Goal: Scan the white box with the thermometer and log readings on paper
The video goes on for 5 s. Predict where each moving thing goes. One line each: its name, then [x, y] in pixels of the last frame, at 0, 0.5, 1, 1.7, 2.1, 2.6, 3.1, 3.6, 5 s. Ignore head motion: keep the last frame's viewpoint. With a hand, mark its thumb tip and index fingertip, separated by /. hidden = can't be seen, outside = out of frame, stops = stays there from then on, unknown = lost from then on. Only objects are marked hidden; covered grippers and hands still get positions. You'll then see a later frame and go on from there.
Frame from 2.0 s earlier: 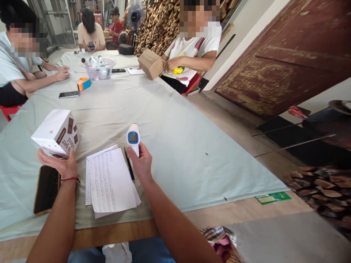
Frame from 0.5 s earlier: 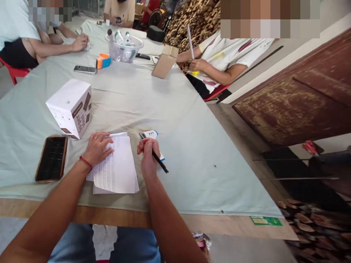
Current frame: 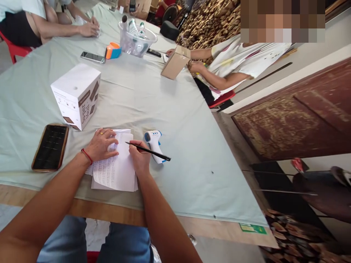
black pen: [149, 151] [139, 149] [138, 148] [138, 148] [139, 149] [138, 148] [140, 149] [139, 149] [139, 153]
left hand: [117, 153]/[117, 145] [118, 153]/[118, 146] [118, 153]/[118, 146] [118, 153]/[118, 146] [118, 153]/[118, 146] [118, 153]/[118, 146] [118, 153]/[118, 146] [118, 153]/[118, 146] [104, 129]/[97, 116]
right hand: [131, 145]/[130, 143] [126, 145]/[125, 147] [125, 145]/[124, 147] [125, 146]/[124, 147] [126, 145]/[125, 146] [126, 145]/[125, 147] [127, 145]/[126, 147] [126, 145]/[125, 147] [137, 144]/[132, 135]

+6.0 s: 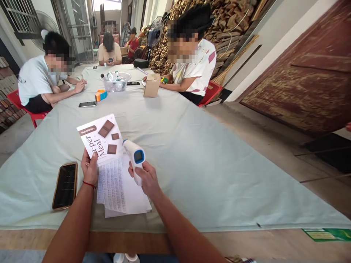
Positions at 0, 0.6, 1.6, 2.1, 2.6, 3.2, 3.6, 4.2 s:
white Super Meal box: [100, 139] [119, 147] [120, 146] [83, 136] [82, 137] [83, 141] stops
white and blue infrared thermometer: [135, 157] [138, 156] [139, 155] [148, 150] [148, 149] [153, 154] [157, 163] [157, 163]
left hand: [96, 152]/[91, 143] [109, 160]/[99, 145] [111, 161]/[100, 145] [93, 151]/[67, 144] [94, 151]/[66, 147] [119, 168]/[118, 164] [121, 173]/[120, 168] [123, 176]/[122, 171]
right hand: [134, 165]/[132, 167] [136, 163]/[133, 169] [136, 163]/[131, 167] [141, 157]/[143, 157] [141, 157]/[143, 156] [153, 161]/[159, 157] [138, 168]/[139, 161] [136, 162]/[129, 164]

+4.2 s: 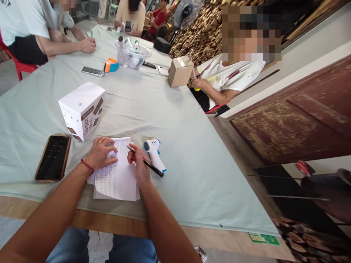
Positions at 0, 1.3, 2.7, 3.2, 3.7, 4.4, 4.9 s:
white and blue infrared thermometer: [154, 153] [154, 153] [154, 153] [154, 153] [154, 153] [154, 153] [150, 143]
black pen: [146, 161] [135, 157] [137, 158] [136, 158] [137, 157] [139, 166] [150, 156]
left hand: [116, 159]/[116, 154] [117, 160]/[117, 155] [117, 160]/[117, 155] [117, 160]/[117, 155] [117, 160]/[117, 155] [110, 143]/[109, 135] [88, 131]/[59, 119]
right hand: [138, 149]/[128, 149] [124, 154]/[123, 157] [127, 154]/[126, 156] [126, 154]/[124, 156] [127, 154]/[126, 156] [134, 153]/[129, 147] [147, 151]/[148, 141]

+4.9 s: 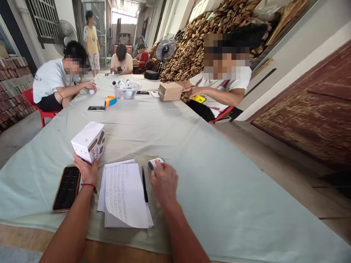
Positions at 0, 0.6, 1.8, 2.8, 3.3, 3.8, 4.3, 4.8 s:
white Super Meal box: [89, 142] [110, 144] [118, 150] [118, 150] [106, 145] [93, 140] [95, 143] [95, 143]
white and blue infrared thermometer: [156, 164] [151, 163] [130, 171] [130, 171] [154, 162] [158, 158] [155, 167] [148, 176]
black pen: [144, 184] [144, 184] [144, 184] [144, 184] [144, 184] [144, 184] [144, 184] [147, 174]
left hand: [98, 159]/[75, 152] [106, 160]/[100, 149] [110, 159]/[106, 150] [110, 160]/[102, 149] unknown
right hand: [155, 172]/[155, 162] [145, 169]/[145, 166] [127, 177]/[126, 183] [127, 177]/[125, 183] [146, 168]/[149, 167] [150, 165]/[154, 161] [149, 174]/[150, 170] [147, 174]/[144, 164]

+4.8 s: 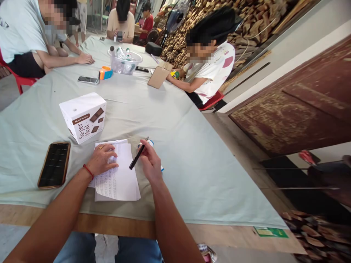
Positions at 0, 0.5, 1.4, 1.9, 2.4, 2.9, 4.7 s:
white and blue infrared thermometer: [153, 149] [153, 149] [153, 149] [153, 149] [153, 149] [153, 149] [146, 148]
black pen: [139, 153] [136, 163] [132, 162] [133, 162] [134, 162] [133, 162] [136, 154]
right hand: [139, 153]/[137, 144] [126, 156]/[123, 154] [123, 159]/[122, 160] [123, 159]/[122, 160] [124, 160]/[123, 161] [124, 159]/[123, 161] [142, 155]/[149, 148]

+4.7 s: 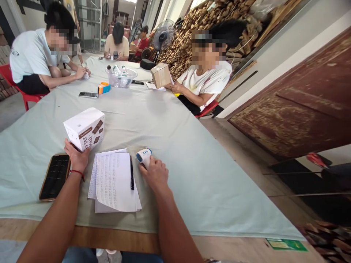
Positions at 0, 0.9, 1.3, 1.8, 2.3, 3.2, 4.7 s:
white Super Meal box: hidden [108, 136] [108, 137] [108, 137] [108, 137] [84, 130] [82, 131]
white and blue infrared thermometer: [144, 157] [125, 160] [123, 159] [123, 159] [123, 160] [144, 150] [152, 163]
right hand: [142, 164]/[149, 157] [122, 164]/[120, 170] [119, 162]/[116, 169] [119, 162]/[116, 165] [119, 163]/[115, 164] [139, 155]/[140, 153] [137, 166]/[136, 160]

